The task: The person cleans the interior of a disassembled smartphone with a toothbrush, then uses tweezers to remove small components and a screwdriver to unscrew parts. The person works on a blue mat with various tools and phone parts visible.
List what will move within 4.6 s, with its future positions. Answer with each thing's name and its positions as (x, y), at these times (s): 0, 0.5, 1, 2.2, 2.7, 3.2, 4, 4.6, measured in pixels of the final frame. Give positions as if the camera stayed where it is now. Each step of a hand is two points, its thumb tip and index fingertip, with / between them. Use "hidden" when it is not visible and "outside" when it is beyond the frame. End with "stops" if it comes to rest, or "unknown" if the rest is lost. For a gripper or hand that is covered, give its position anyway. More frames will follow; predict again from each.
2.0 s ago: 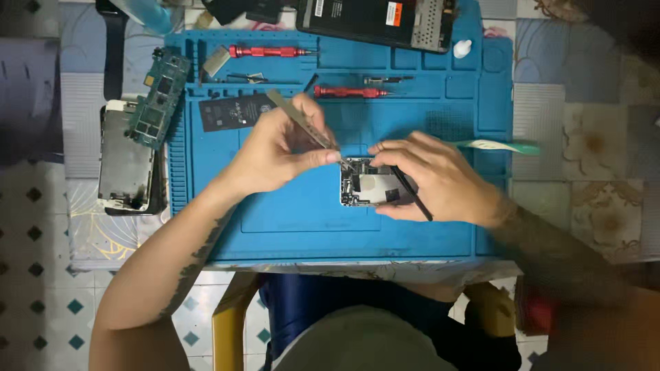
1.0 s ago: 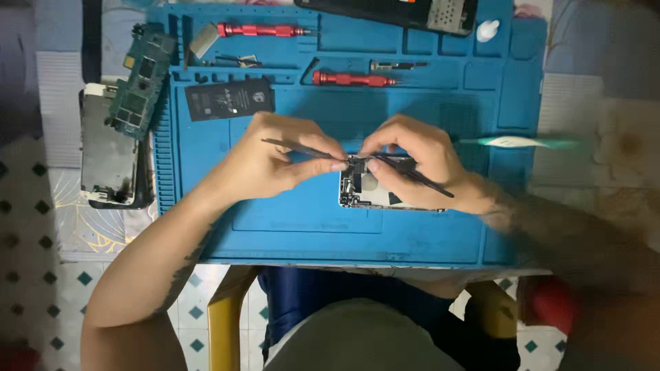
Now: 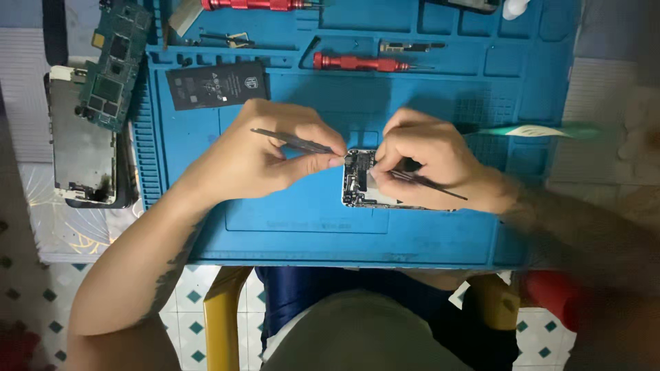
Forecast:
silver metal tweezers: (299, 143) (299, 141) (301, 140) (418, 98) (448, 129) (443, 178) (453, 170) (438, 175)
black pry tool with metal tip: (423, 182) (420, 185) (416, 186) (364, 109) stops
left hand: (339, 163)/(346, 155) (340, 165)/(347, 155) (340, 164)/(347, 154) (366, 188)/(359, 121) (341, 207)/(356, 169) (331, 207)/(347, 172) (318, 206)/(337, 177) (316, 207)/(342, 170)
right hand: (371, 170)/(385, 171) (368, 171)/(385, 176) (369, 175)/(383, 177) (379, 174)/(376, 158) (398, 172)/(401, 144) (402, 164)/(403, 141) (421, 165)/(420, 170) (389, 182)/(397, 166)

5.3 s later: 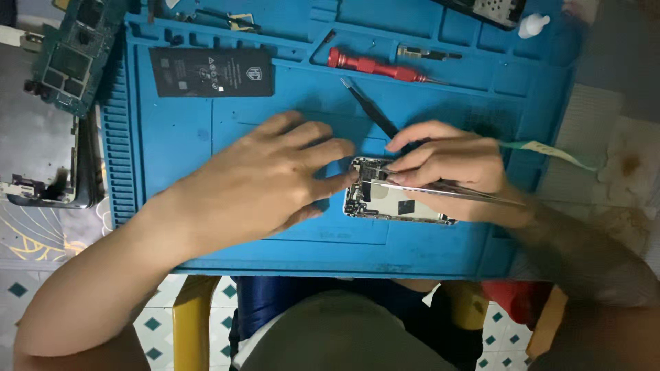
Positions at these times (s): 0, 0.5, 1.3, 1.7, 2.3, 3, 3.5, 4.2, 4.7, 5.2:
right hand: (398, 194)/(399, 183) (397, 197)/(397, 183) (398, 198)/(397, 183) (399, 198)/(399, 185) (397, 194)/(398, 182) (402, 193)/(398, 183) (404, 195)/(404, 184) (399, 196)/(420, 192) (389, 193)/(410, 192) (388, 191)/(410, 193)

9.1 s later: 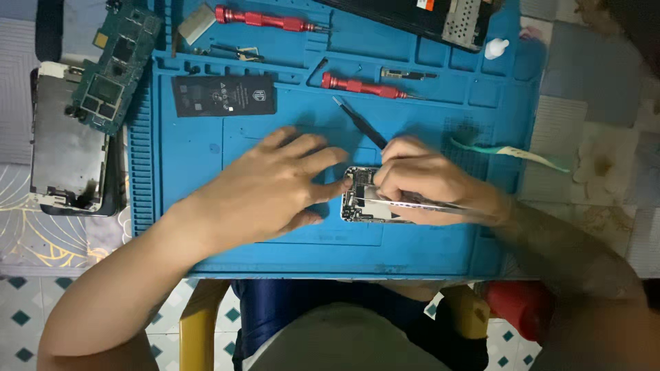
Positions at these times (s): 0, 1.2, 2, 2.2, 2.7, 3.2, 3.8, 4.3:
silver metal tweezers: (429, 206) (429, 205) (434, 188) (420, 176) (395, 174) (443, 185) (447, 197) (449, 184)
left hand: (313, 221)/(339, 187) (314, 221)/(340, 189) (314, 222)/(341, 188) (313, 223)/(338, 188) (310, 224)/(338, 185) (310, 224)/(341, 184) (311, 222)/(341, 184) (326, 222)/(343, 187)
right hand: (374, 196)/(400, 199) (376, 200)/(399, 199) (390, 167)/(392, 163) (384, 169)/(382, 142) (361, 176)/(364, 133) (403, 173)/(386, 166) (411, 189)/(386, 179) (423, 172)/(385, 153)

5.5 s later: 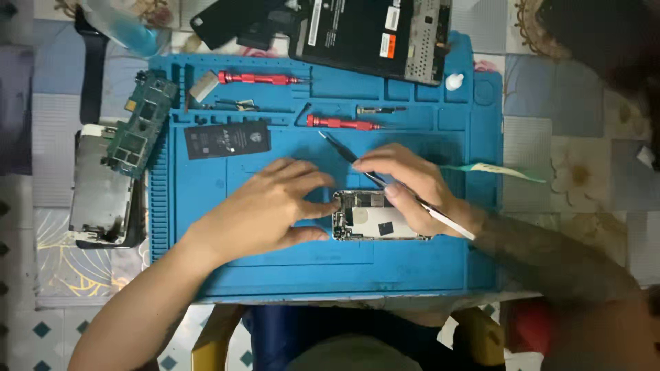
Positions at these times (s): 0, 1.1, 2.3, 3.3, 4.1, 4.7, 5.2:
silver metal tweezers: (423, 205) (419, 201) (422, 195) (415, 211) (419, 209) (414, 191) (415, 211)
right hand: (390, 185)/(359, 169) (372, 194)/(361, 178) (365, 208)/(376, 198) (366, 215)/(380, 213) (364, 208)/(369, 203) (371, 213)/(372, 194) (367, 216)/(383, 213)

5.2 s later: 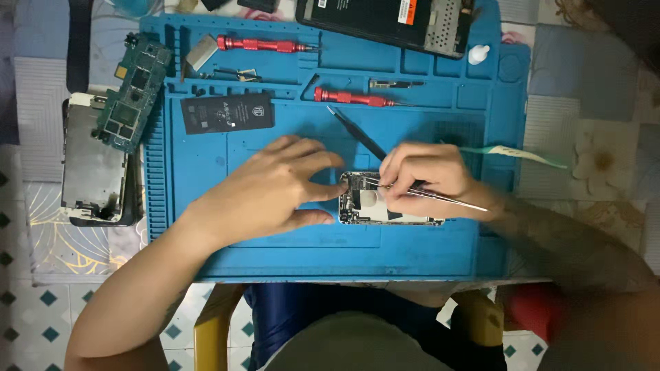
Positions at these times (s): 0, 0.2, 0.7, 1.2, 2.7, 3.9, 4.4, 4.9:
silver metal tweezers: (428, 195) (428, 195) (427, 194) (427, 193) (430, 189) (428, 197) (428, 199) (442, 184)
right hand: (377, 198)/(394, 196) (376, 198)/(394, 196) (376, 198)/(395, 196) (374, 195)/(395, 195) (379, 197)/(396, 197) (378, 209)/(395, 202) (377, 206)/(397, 202) (389, 189)/(404, 182)

